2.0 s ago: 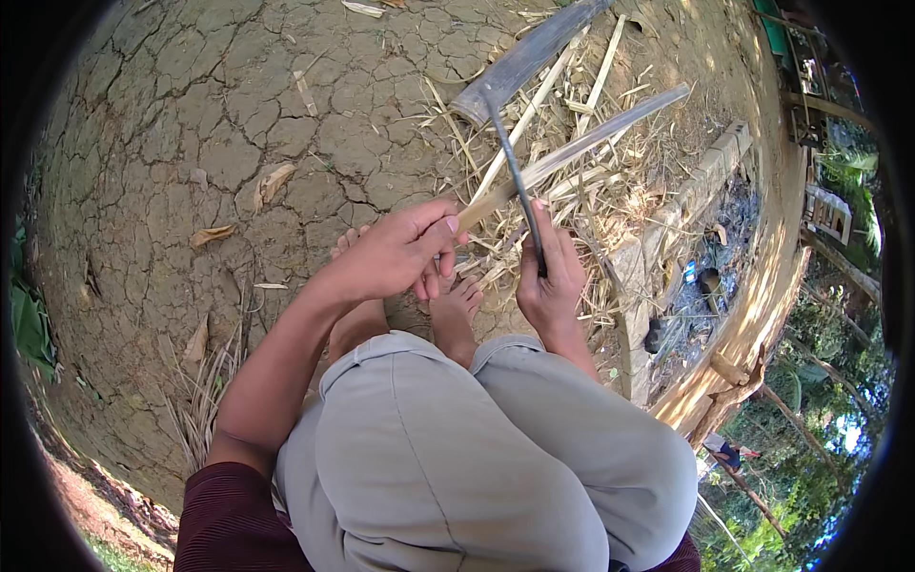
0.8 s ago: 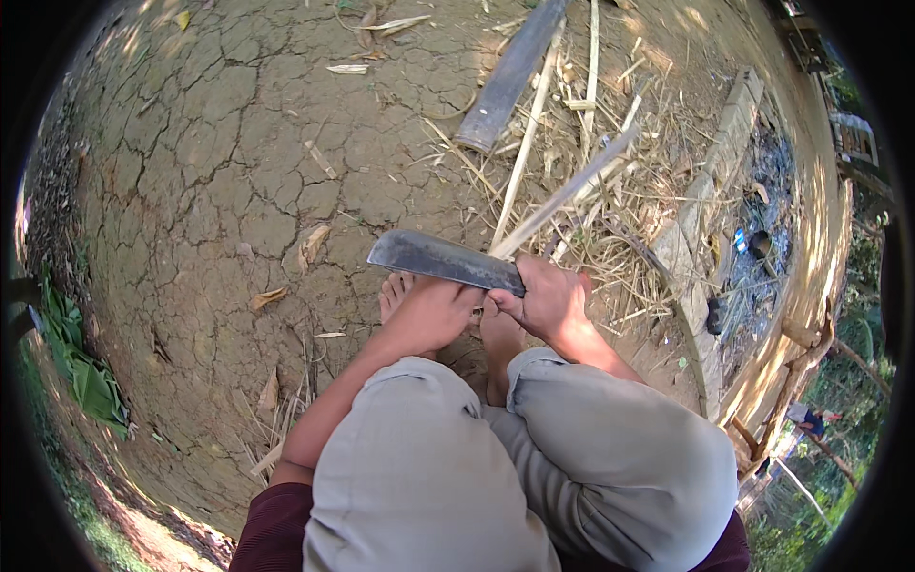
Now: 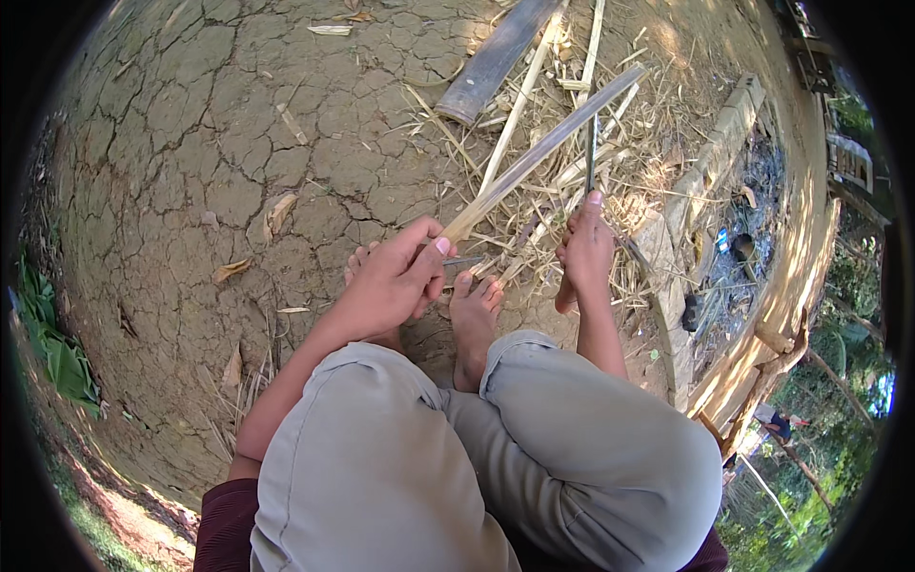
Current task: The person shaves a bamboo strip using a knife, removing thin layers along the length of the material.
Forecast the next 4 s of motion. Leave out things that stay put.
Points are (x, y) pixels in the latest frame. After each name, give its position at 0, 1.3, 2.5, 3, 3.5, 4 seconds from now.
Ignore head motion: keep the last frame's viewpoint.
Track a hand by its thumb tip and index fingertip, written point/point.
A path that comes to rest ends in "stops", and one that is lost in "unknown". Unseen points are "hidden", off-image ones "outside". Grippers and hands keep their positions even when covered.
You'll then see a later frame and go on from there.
machete with red-tipped handle: (590, 179) (467, 229) (419, 228) (648, 174) (424, 232) (432, 216)
long thin bamboo strip: (512, 176) (526, 178) (519, 177) (496, 158) (507, 175) (501, 176)
left hand: (443, 241)/(449, 257) (464, 256)/(465, 261) (458, 270)/(460, 263) (433, 249)/(437, 265) (445, 252)/(447, 274) (446, 260)/(435, 258)
right hand: (593, 195)/(571, 231) (492, 251)/(536, 243) (447, 275)/(502, 256) (646, 184)/(627, 222) (451, 270)/(498, 263) (456, 255)/(506, 250)

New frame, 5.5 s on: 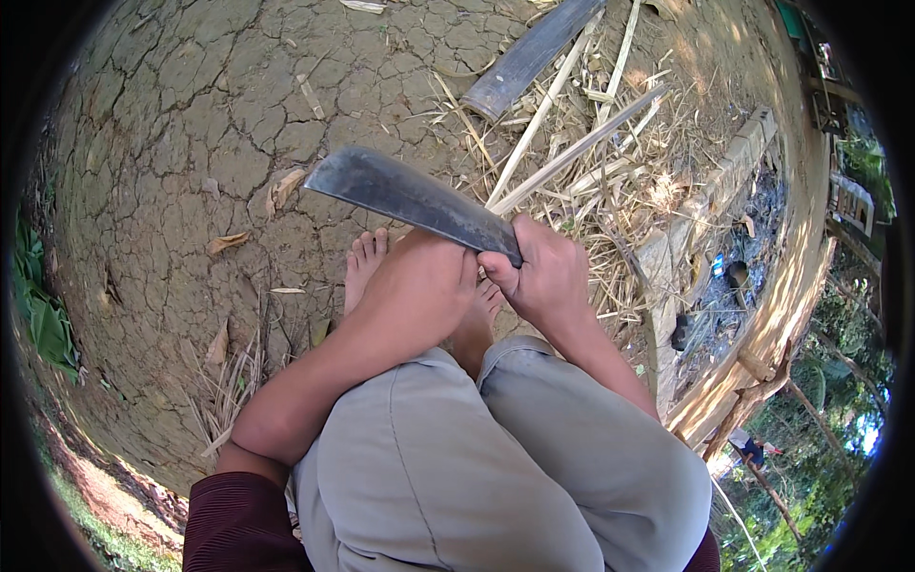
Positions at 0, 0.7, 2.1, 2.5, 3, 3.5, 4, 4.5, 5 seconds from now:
machete with red-tipped handle: (440, 210) (628, 192) (478, 217) (455, 262) (468, 246) (603, 169) (597, 187) (441, 230) (471, 235)
long thin bamboo strip: (536, 179) (526, 193) (548, 183) (544, 222) (550, 216) (518, 221) (497, 195) (515, 204) (523, 205)
left hand: (467, 253)/(465, 251) (454, 242)/(439, 249) (477, 233)/(468, 248) (465, 274)/(478, 273) (481, 247)/(453, 280) (449, 257)/(435, 288) (466, 218)/(457, 262) (455, 261)/(443, 280) (465, 255)/(456, 279)
right hand: (472, 260)/(522, 252) (640, 203)/(606, 237) (499, 276)/(528, 259) (476, 298)/(522, 271) (476, 282)/(536, 267) (594, 199)/(596, 241) (582, 220)/(558, 253) (459, 272)/(506, 261) (476, 268)/(528, 259)

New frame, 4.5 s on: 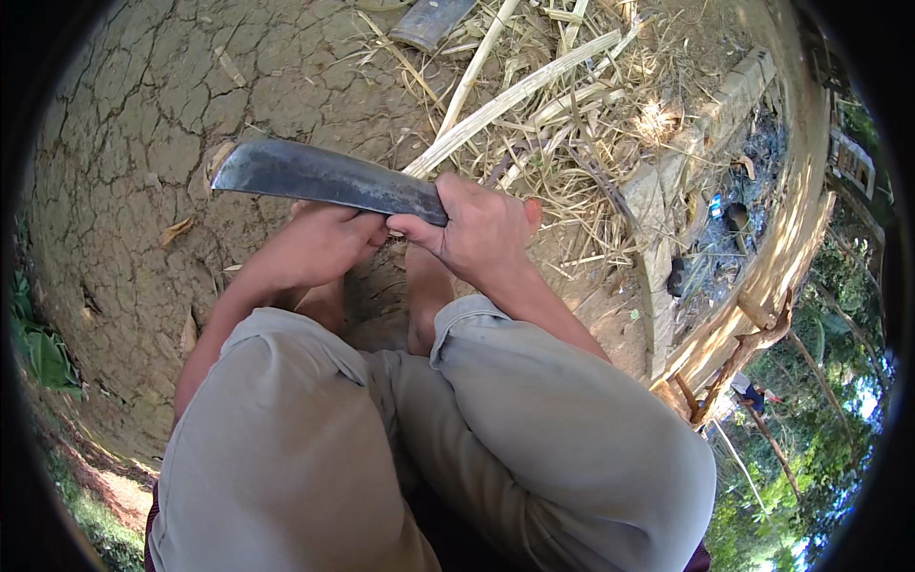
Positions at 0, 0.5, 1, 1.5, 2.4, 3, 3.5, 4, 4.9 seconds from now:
machete with red-tipped handle: (365, 183) (403, 184) (460, 179) (644, 157) (507, 122) (385, 166) (570, 104) (565, 129) (628, 159)
long thin bamboo strip: (450, 142) (459, 141) (436, 153) (395, 143) (438, 148) (432, 141) (400, 188) (396, 183) (363, 177)
left hand: (382, 217)/(373, 241) (392, 209)/(387, 238) (385, 221)/(367, 252) (355, 196)/(359, 222) (407, 174)/(400, 216) (379, 193)/(369, 232) (358, 221)/(336, 263) (372, 204)/(354, 236) (295, 207)/(283, 238)
right hand: (387, 229)/(450, 210) (411, 221)/(478, 205) (470, 209)/(525, 196) (661, 152)/(628, 186) (451, 143)/(449, 175) (396, 203)/(464, 190) (574, 138)/(579, 162) (537, 124)/(507, 145) (648, 121)/(622, 124)

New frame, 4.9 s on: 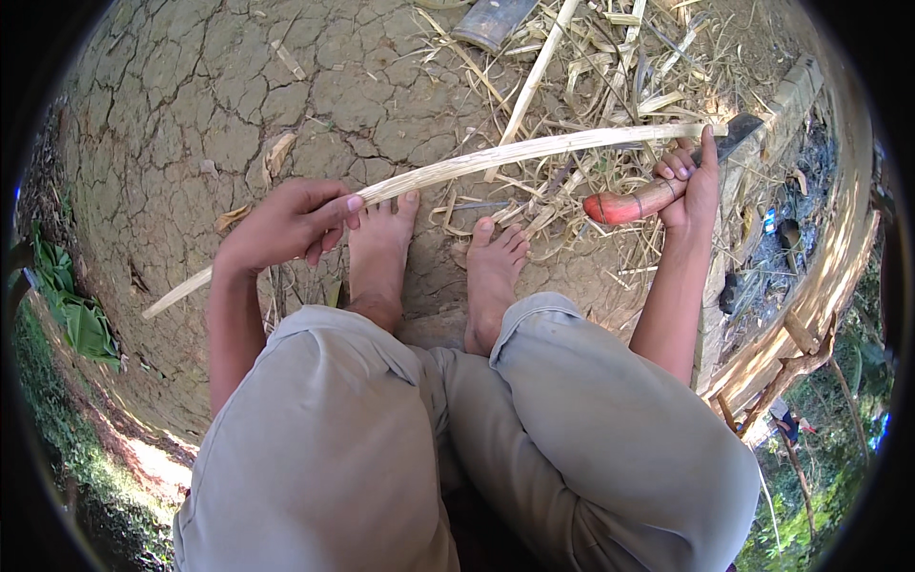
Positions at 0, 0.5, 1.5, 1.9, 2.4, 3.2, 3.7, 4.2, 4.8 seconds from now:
machete with red-tipped handle: (689, 169) (520, 166) (425, 197) (460, 193) (726, 209) (450, 169) (451, 145) (486, 151) (512, 138)
long thin bamboo strip: (429, 174) (441, 145) (496, 147) (527, 138) (407, 118) (539, 112) (547, 107) (563, 102) (558, 115)
left hand: (359, 201)/(345, 231) (407, 188)/(424, 197) (434, 222)/(427, 242) (448, 214)/(450, 235) (324, 229)/(325, 257) (453, 187)/(431, 225) (464, 180)/(452, 223) (468, 185)/(451, 227) (458, 188)/(427, 237)
right hand: (707, 130)/(683, 133) (506, 192)/(502, 198) (443, 230)/(488, 216) (468, 234)/(525, 214) (720, 197)/(691, 233) (472, 218)/(527, 196) (474, 207)/(538, 191) (500, 198)/(566, 185) (535, 175)/(581, 176)

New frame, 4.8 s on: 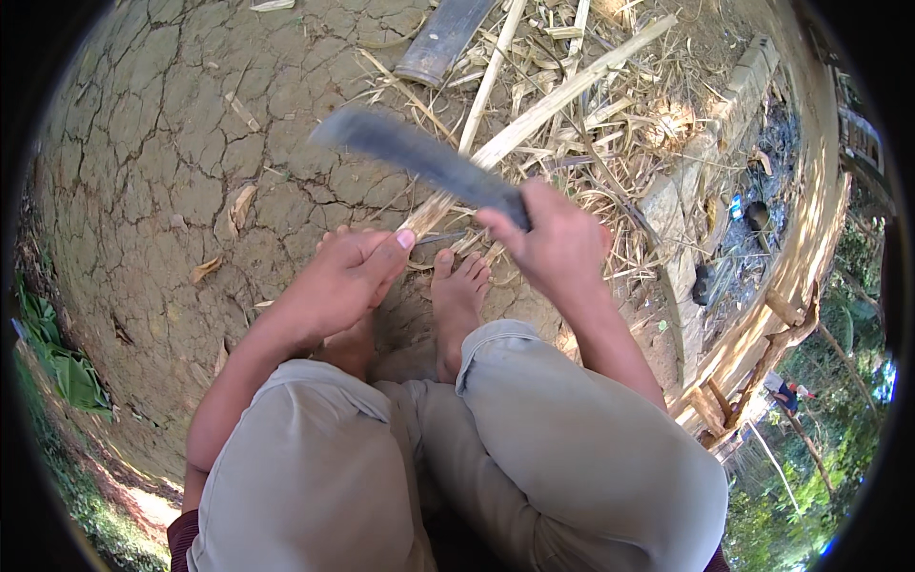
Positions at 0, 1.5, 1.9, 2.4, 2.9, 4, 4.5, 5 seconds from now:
machete with red-tipped handle: (457, 174) (728, 145) (525, 161) (456, 182) (438, 192) (387, 212) (480, 115) (405, 204)
long thin bamboo strip: (497, 147) (485, 49) (470, 72) (446, 97) (430, 118) (424, 137) (427, 146) (429, 144)
left hand: (408, 233)/(384, 282) (321, 247)/(312, 293) (369, 201)/(386, 213) (355, 207)/(378, 231) (361, 206)/(365, 235) (359, 225)/(368, 253) (361, 225)/(362, 255) (357, 232)/(352, 265)
right hand: (482, 209)/(530, 201) (724, 135)/(702, 164) (513, 174)/(497, 206) (464, 229)/(468, 230) (455, 237)/(458, 207) (423, 245)/(441, 209) (477, 153)/(501, 137) (428, 233)/(454, 197)

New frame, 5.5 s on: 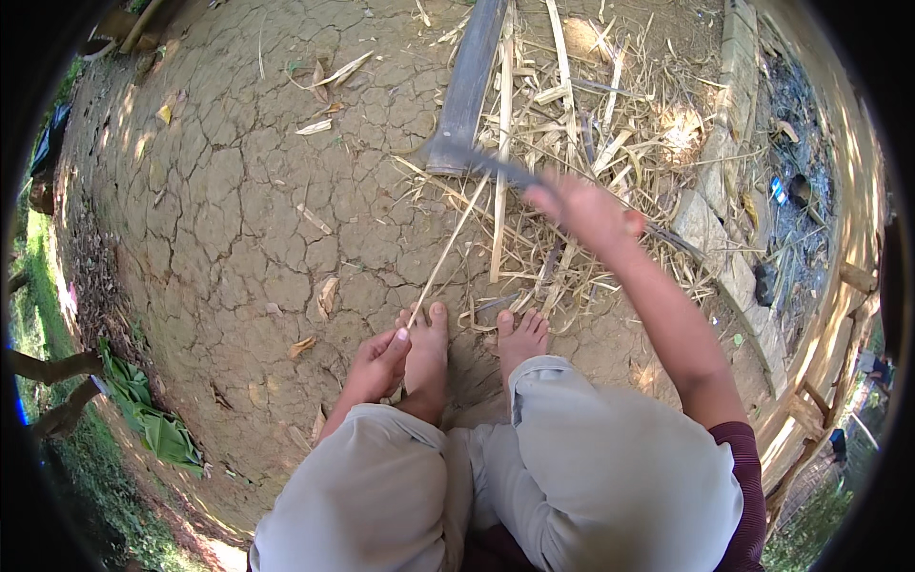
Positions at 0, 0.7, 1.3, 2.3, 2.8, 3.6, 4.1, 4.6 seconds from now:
machete with red-tipped handle: (518, 176) (448, 286) (451, 268) (567, 140) (576, 127) (721, 127) (484, 332) (491, 310)
long thin bamboo strip: (460, 226) (474, 199) (467, 188) (475, 197) (485, 184) (467, 157) (436, 136) (462, 125)
left hand: (402, 329)/(405, 355) (408, 317)/(415, 348) (401, 317)/(407, 354) (402, 325)/(409, 362) (409, 319)/(414, 355) (387, 326)/(399, 361) (382, 291)/(406, 324) (396, 292)/(424, 325)
right hand: (530, 195)/(551, 189) (472, 309)/(483, 274) (491, 269)/(509, 238) (571, 165)/(587, 154) (580, 151)/(595, 150) (716, 121)/(703, 141) (488, 342)/(496, 324) (492, 327)/(499, 317)

